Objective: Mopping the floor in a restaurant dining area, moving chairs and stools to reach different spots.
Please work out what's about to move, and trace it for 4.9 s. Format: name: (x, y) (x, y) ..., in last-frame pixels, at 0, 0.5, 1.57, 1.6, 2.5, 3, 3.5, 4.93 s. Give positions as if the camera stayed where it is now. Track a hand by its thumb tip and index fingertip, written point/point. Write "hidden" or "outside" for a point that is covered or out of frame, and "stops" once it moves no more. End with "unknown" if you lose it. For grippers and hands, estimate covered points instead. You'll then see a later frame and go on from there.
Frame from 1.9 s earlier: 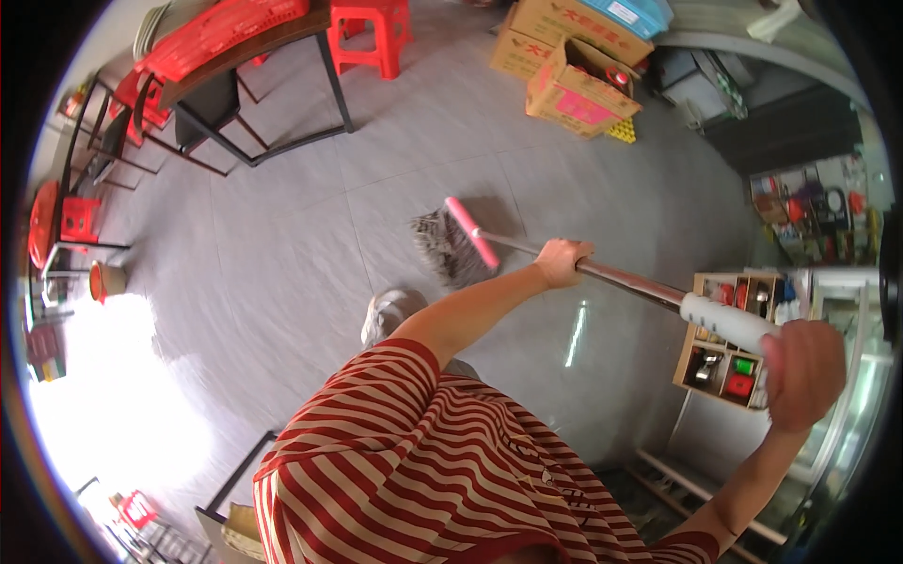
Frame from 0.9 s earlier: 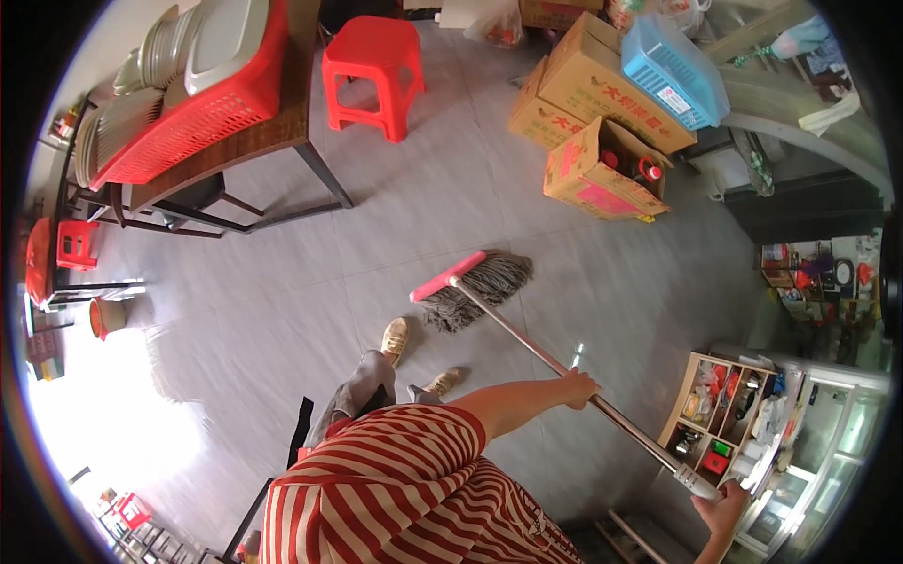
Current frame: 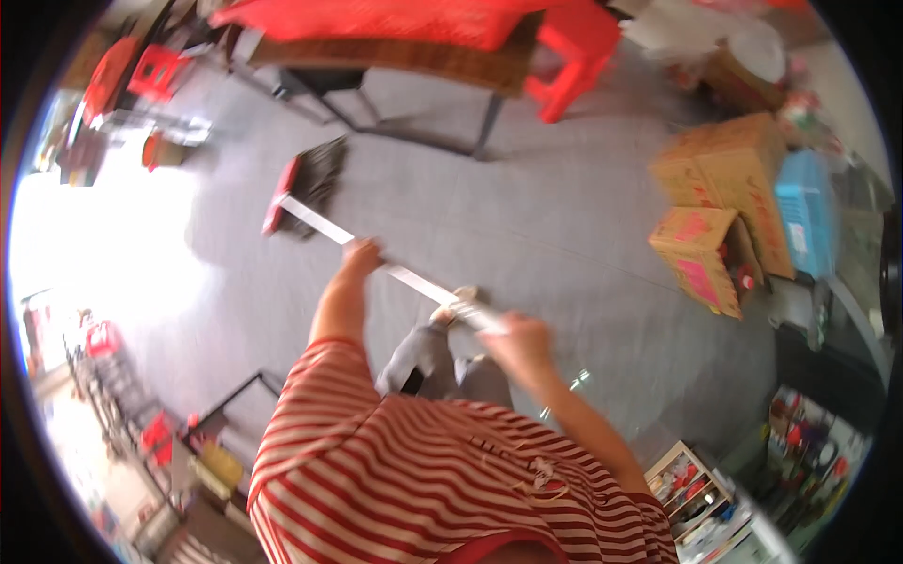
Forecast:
string mop with pink head: (347, 240) (353, 252) (688, 220) (679, 212) (560, 94) (609, 99) (519, 52) (503, 16)
left hand: (386, 263)/(380, 256) (379, 278)/(372, 269) (689, 266)/(691, 262) (681, 259)/(684, 255) (546, 144)/(544, 140) (630, 146)/(629, 143) (505, 105)/(504, 101) (484, 54)/(476, 41)
right hand: (490, 335)/(509, 330) (499, 338)/(511, 323) (803, 378)/(803, 380) (797, 366)/(797, 369) (690, 178)/(688, 184) (753, 176)/(749, 173) (643, 107)/(646, 111) (559, 67)/(565, 79)

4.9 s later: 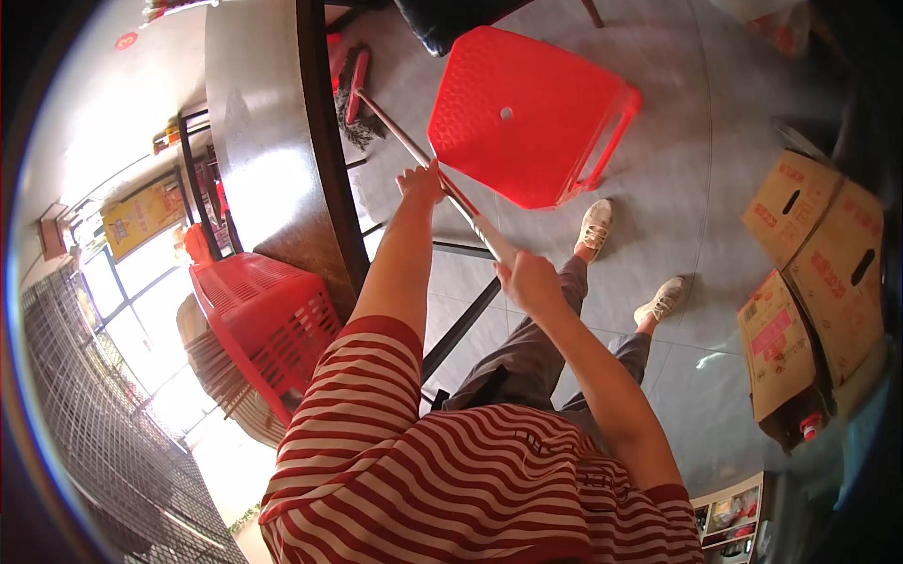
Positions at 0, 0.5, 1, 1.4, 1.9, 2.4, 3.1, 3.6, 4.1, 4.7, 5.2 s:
string mop with pink head: (418, 154) (516, 257) (437, 167) (400, 144) (536, 291) (537, 304) (578, 296) (661, 364) (698, 333) (711, 340) (714, 332)
red plastic stool: (529, 120) (529, 120) (529, 120) (529, 120) (529, 120) (529, 120) (518, 150) (478, 178) (442, 195) (439, 205) (450, 193)
left hand: (443, 197)/(430, 170) (581, 352)/(578, 346) (483, 224)/(454, 205) (431, 196)/(427, 163) (601, 379)/(611, 365) (478, 166)/(493, 176) (409, 150)/(435, 121) (396, 204)/(413, 172) (372, 250)/(384, 231) (411, 238)/(426, 224) (499, 89)/(482, 84)
right hand: (494, 274)/(515, 277) (627, 453)/(634, 446) (527, 312)/(538, 310) (477, 256)/(482, 222) (651, 476)/(665, 446) (648, 492)/(661, 475) (688, 428)/(704, 425) outside (644, 551)/(650, 556) (664, 550)/(667, 558) (689, 534)/(694, 541)

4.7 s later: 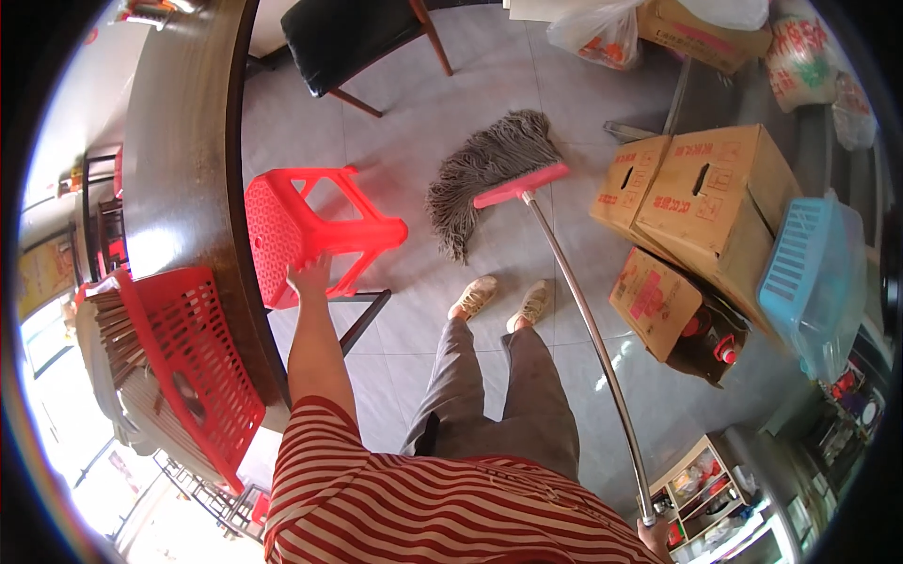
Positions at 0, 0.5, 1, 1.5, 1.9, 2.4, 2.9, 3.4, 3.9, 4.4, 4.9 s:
string mop with pink head: (590, 321) (590, 313) (590, 308) (588, 317) (591, 317) (595, 315) (597, 318) (569, 308) (512, 176) (556, 233) (571, 316)
wooden chair with black seat: (356, 39) (356, 39) (364, 14) (313, 43) (319, 57) (306, 64) stops
left hand: (288, 261)/(302, 249) (369, 107)/(356, 108) outside (278, 60)/(260, 70) (284, 89)/(267, 95) (282, 92)/(249, 104) (510, 249)/(505, 229) (589, 380)/(592, 368) (522, 215)/(522, 209) (564, 280)/(565, 276) (577, 438)/(587, 431)
right hand: (637, 520)/(645, 527) (654, 497)/(664, 501) (681, 507)/(689, 513) (677, 518)/(685, 521) (682, 519)/(688, 525) (685, 511)/(694, 517) (674, 514)/(677, 523) (649, 508)/(656, 512) (629, 398)/(639, 400) (640, 464)/(655, 457) (607, 524)/(617, 526)

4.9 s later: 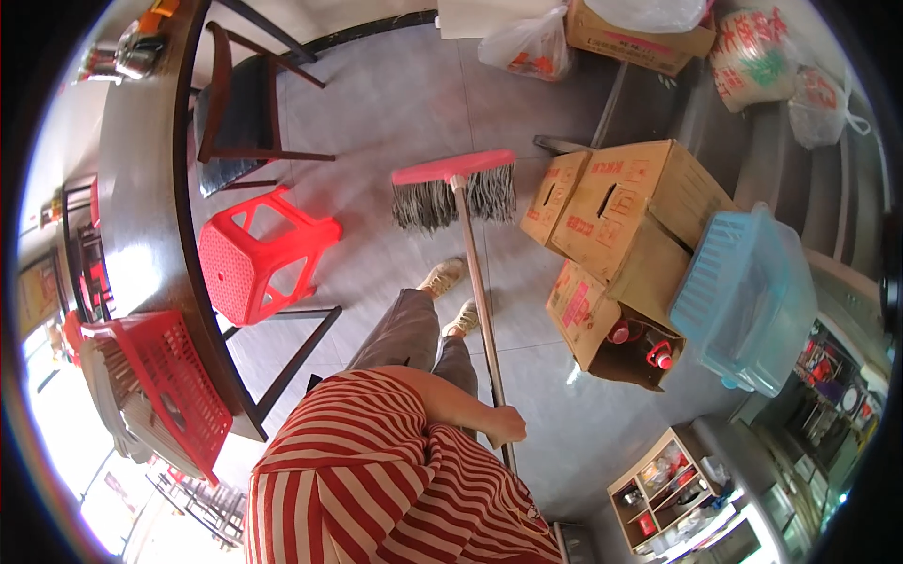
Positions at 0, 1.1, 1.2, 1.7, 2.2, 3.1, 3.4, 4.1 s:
string mop with pink head: (487, 331) (485, 438) (485, 466) (483, 510) (482, 506) (399, 548) (338, 514) (336, 528)
left hand: (494, 442)/(503, 436) (487, 454)/(487, 450) (486, 478)/(487, 474) (480, 541)/(481, 537) (491, 476)/(493, 474) (412, 516)/(408, 511) (343, 485)/(339, 481) (337, 509)/(335, 502)
right hand: (534, 521)/(545, 523) outside outside outside outside outside outside outside

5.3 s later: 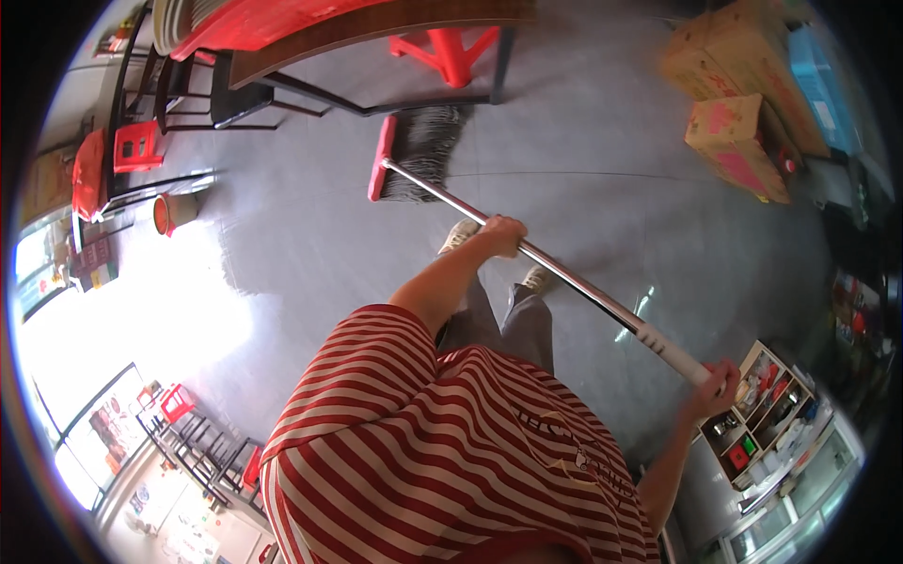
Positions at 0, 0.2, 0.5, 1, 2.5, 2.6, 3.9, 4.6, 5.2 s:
string mop with pink head: (483, 220) (421, 231) (358, 244) (422, 257) (509, 236) (512, 237) (154, 181) (133, 167) (154, 156)
wooden chair with black seat: (240, 96) (240, 96) (240, 96) (240, 96) (240, 96) (240, 96) (240, 96) (235, 71) (267, 151)
left hand: (509, 248)/(515, 244) (419, 241)/(422, 236) (356, 257)/(357, 253) (472, 279)/(474, 274) (554, 271)/(559, 266) (554, 269)/(558, 263) (218, 180)/(205, 169) (136, 162)/(137, 167) (153, 161)/(155, 164)
right hand: (725, 363)/(721, 359) (623, 294)/(620, 292) (535, 262)/(530, 262) (719, 310)/(718, 307) (791, 358)/(785, 356) (786, 360)/(781, 358) (177, 142)/(189, 142) (194, 124)/(204, 115) (241, 251)/(256, 237)

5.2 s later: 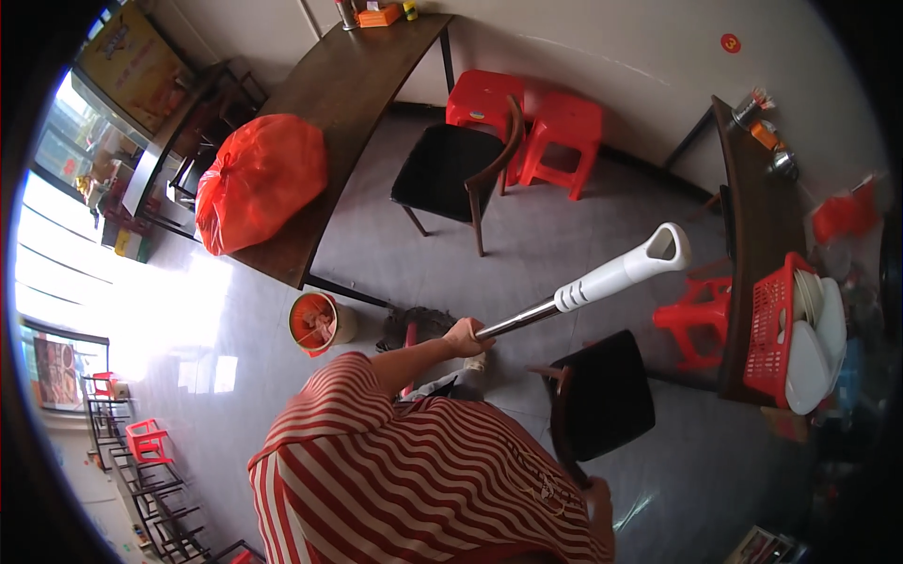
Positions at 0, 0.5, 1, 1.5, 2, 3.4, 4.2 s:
string mop with pink head: (491, 331) (553, 462) (602, 515) (647, 374) (673, 295) (615, 406) (581, 435)
wooden chair with black seat: (600, 399) (592, 454) stops
left hand: (494, 341)/(484, 341) (534, 459)/(532, 456) (589, 520)/(586, 514) (631, 422)/(630, 420) (648, 304)/(660, 302) (574, 418)/(577, 420) (541, 481)/(543, 478)
right hand: (571, 496)/(584, 485) outside unknown

